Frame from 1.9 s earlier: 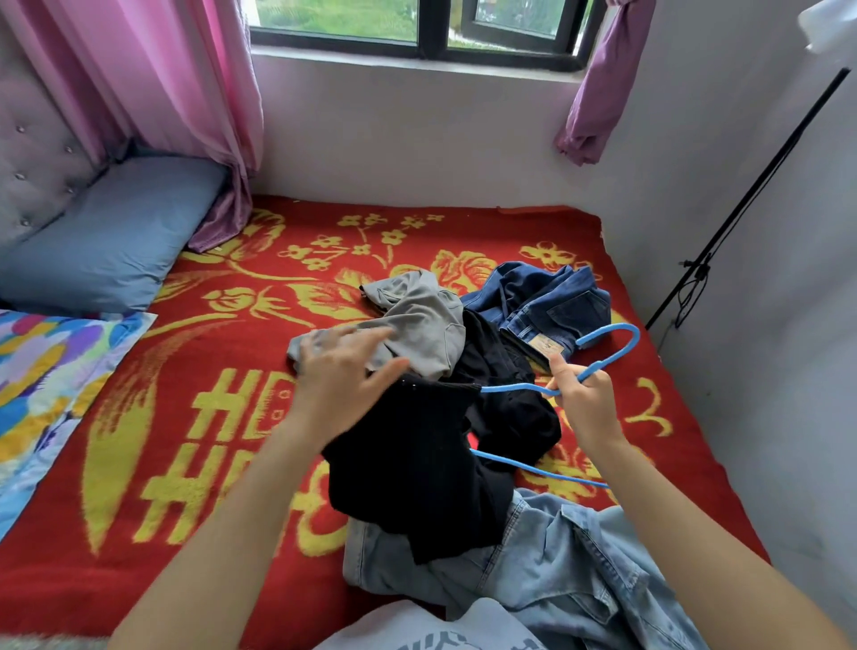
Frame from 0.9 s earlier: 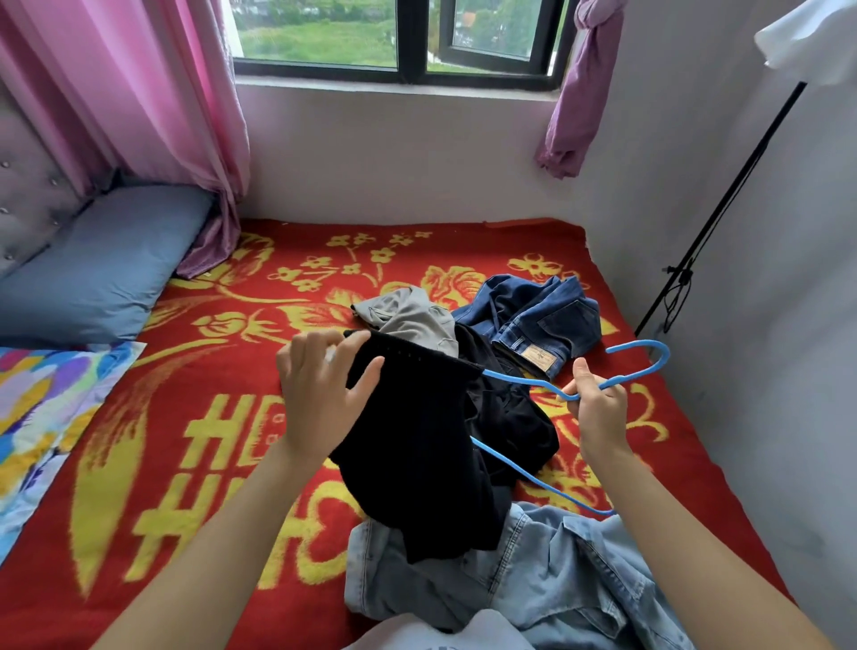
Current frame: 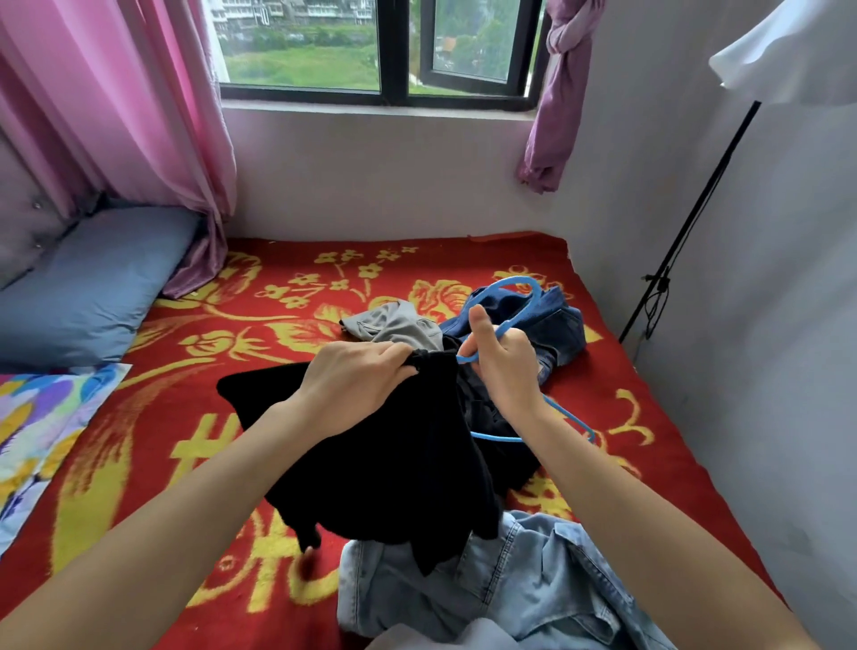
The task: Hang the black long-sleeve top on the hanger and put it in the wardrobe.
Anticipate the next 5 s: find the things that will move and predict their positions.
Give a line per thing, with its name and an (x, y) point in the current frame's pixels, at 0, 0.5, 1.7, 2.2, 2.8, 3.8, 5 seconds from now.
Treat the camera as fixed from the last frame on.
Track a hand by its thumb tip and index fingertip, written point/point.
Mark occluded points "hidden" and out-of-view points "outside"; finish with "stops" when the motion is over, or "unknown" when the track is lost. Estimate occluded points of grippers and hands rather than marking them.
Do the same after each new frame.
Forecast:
black long-sleeve top: (382, 462) (346, 417) (334, 405) (347, 406) (314, 360) (305, 385) (236, 473)
blue plastic hanger: (471, 369) (387, 291) (241, 268) (279, 226) (248, 179) (243, 219) (211, 306)
left hand: (418, 357)/(395, 365) (334, 288)/(333, 291) (192, 272)/(184, 318) (220, 238)/(208, 265) (174, 197)/(161, 210) (176, 252)/(173, 261) outside
right hand: (468, 301)/(459, 365) (601, 294)/(590, 297) (506, 387)/(509, 374) (478, 315)/(501, 321) (476, 256)/(471, 213) (466, 261)/(452, 268) (328, 344)/(357, 330)

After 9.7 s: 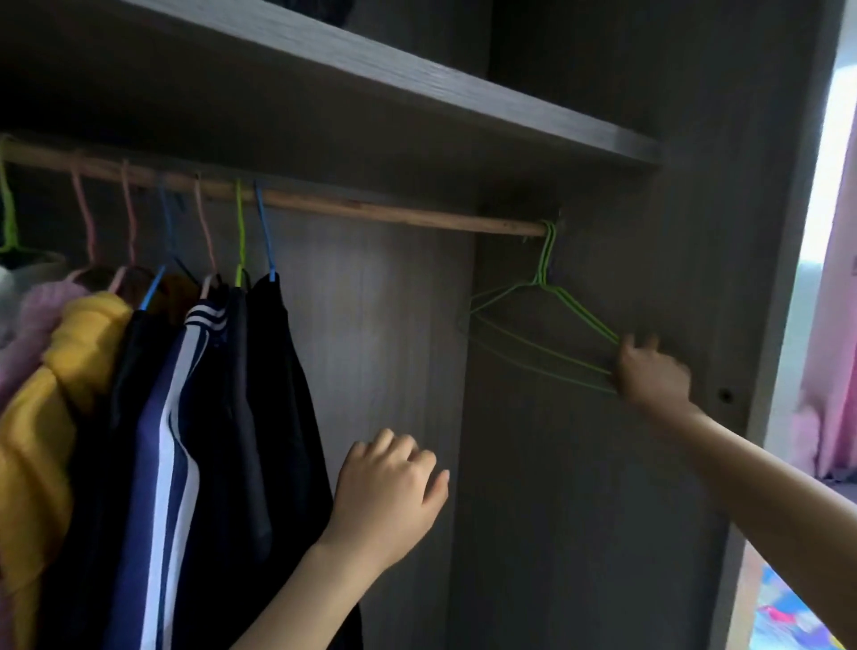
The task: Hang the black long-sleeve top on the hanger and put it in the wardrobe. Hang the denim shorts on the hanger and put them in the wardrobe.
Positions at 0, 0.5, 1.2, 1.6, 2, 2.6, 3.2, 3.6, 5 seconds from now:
light green hanger: (542, 328) (542, 327) (524, 313) (490, 449) outside outside hidden hidden hidden
left hand: (444, 483)/(424, 489) (417, 485)/(398, 495) (442, 496)/(425, 487) (453, 530)/(426, 455) (529, 623)/(538, 603) outside unknown
right hand: (622, 369)/(631, 339) (637, 345)/(636, 330) (616, 336)/(632, 339) (687, 468)/(724, 500) outside outside unknown

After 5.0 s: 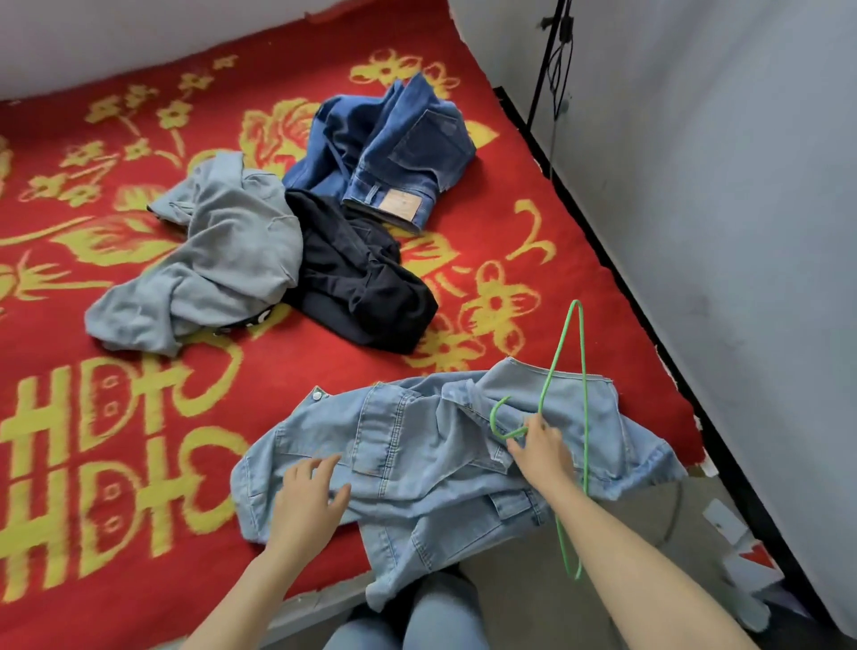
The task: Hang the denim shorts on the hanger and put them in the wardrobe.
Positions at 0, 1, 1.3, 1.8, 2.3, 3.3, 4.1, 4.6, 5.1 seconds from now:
light green hanger: (560, 436) (514, 311) (353, 266) hidden hidden (368, 455) (183, 515) (208, 364) (253, 439)
light blue denim vest: (449, 462) (426, 479) (318, 529) outside outside (150, 500) (146, 519) (12, 519) (111, 530)
left hand: (347, 475)/(336, 445) (349, 451)/(337, 421) (234, 327)/(203, 246) outside (69, 406)/(53, 425) outside outside outside outside
right hand: (513, 437)/(527, 434) (497, 336)/(517, 329) (327, 285)/(334, 264) unknown

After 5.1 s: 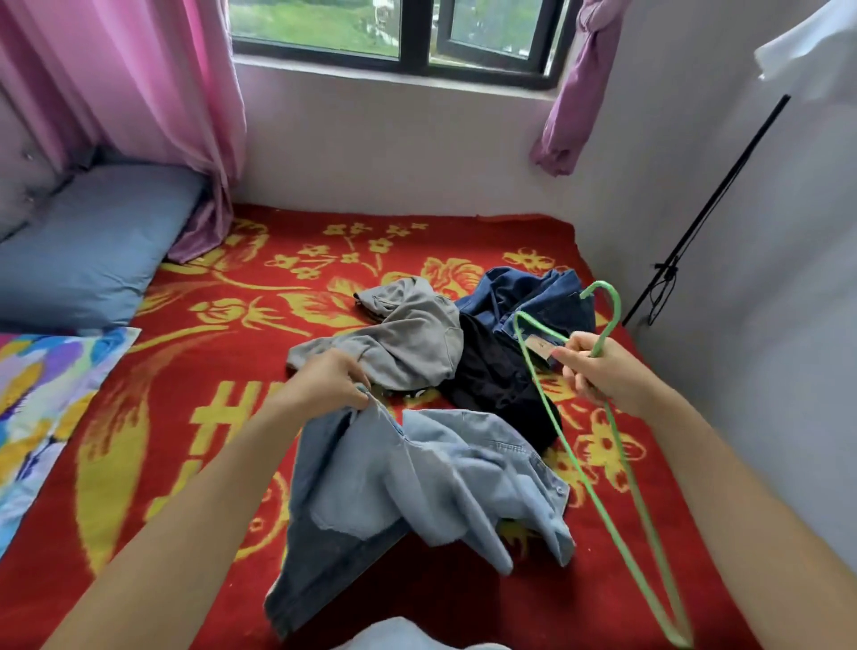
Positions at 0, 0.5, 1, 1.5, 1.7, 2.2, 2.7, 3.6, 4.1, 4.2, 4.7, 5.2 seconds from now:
light green hanger: (596, 429) (568, 441) (521, 435) (544, 428) (518, 429) (506, 389) (471, 365) (375, 224) (378, 256) (372, 242) (370, 187) (381, 189)
light blue denim vest: (408, 482) (406, 478) (420, 435) (425, 410) (440, 432) (425, 456) (421, 440) (359, 393) (394, 356) (402, 346) (404, 330) (393, 372)
left hand: (366, 402)/(369, 394) (359, 344)/(351, 340) (375, 395)/(370, 351) (343, 323)/(344, 318) (467, 375)/(454, 370) (466, 335)/(459, 280) (391, 296)/(400, 286) (251, 192)/(275, 155) (258, 248)/(268, 215) (262, 245)/(260, 207) (227, 198)/(223, 164) (205, 251)/(193, 186)
right hand: (551, 350)/(565, 365) (543, 400)/(519, 396) (503, 385)/(492, 375) (544, 376)/(539, 361) (497, 366)/(486, 350) (495, 341)/(485, 337) (501, 332)/(488, 322) (500, 356)/(501, 366) (590, 198)/(585, 213) (567, 195)/(562, 209) (519, 192)/(514, 208) (454, 143)/(507, 172)

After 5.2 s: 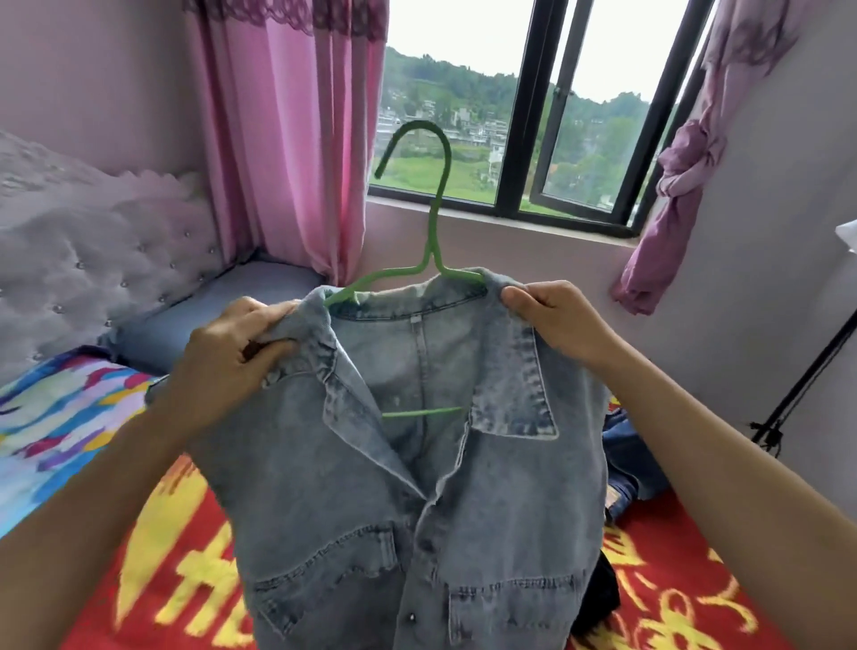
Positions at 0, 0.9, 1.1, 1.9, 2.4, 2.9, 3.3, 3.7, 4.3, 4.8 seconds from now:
light green hanger: (428, 315) outside hidden hidden hidden hidden hidden hidden hidden hidden
light blue denim vest: (408, 469) outside outside hidden hidden hidden hidden hidden hidden hidden
left hand: (291, 342)/(298, 297) outside unknown
right hand: (493, 287)/(533, 315) (156, 453)/(201, 428) outside unknown

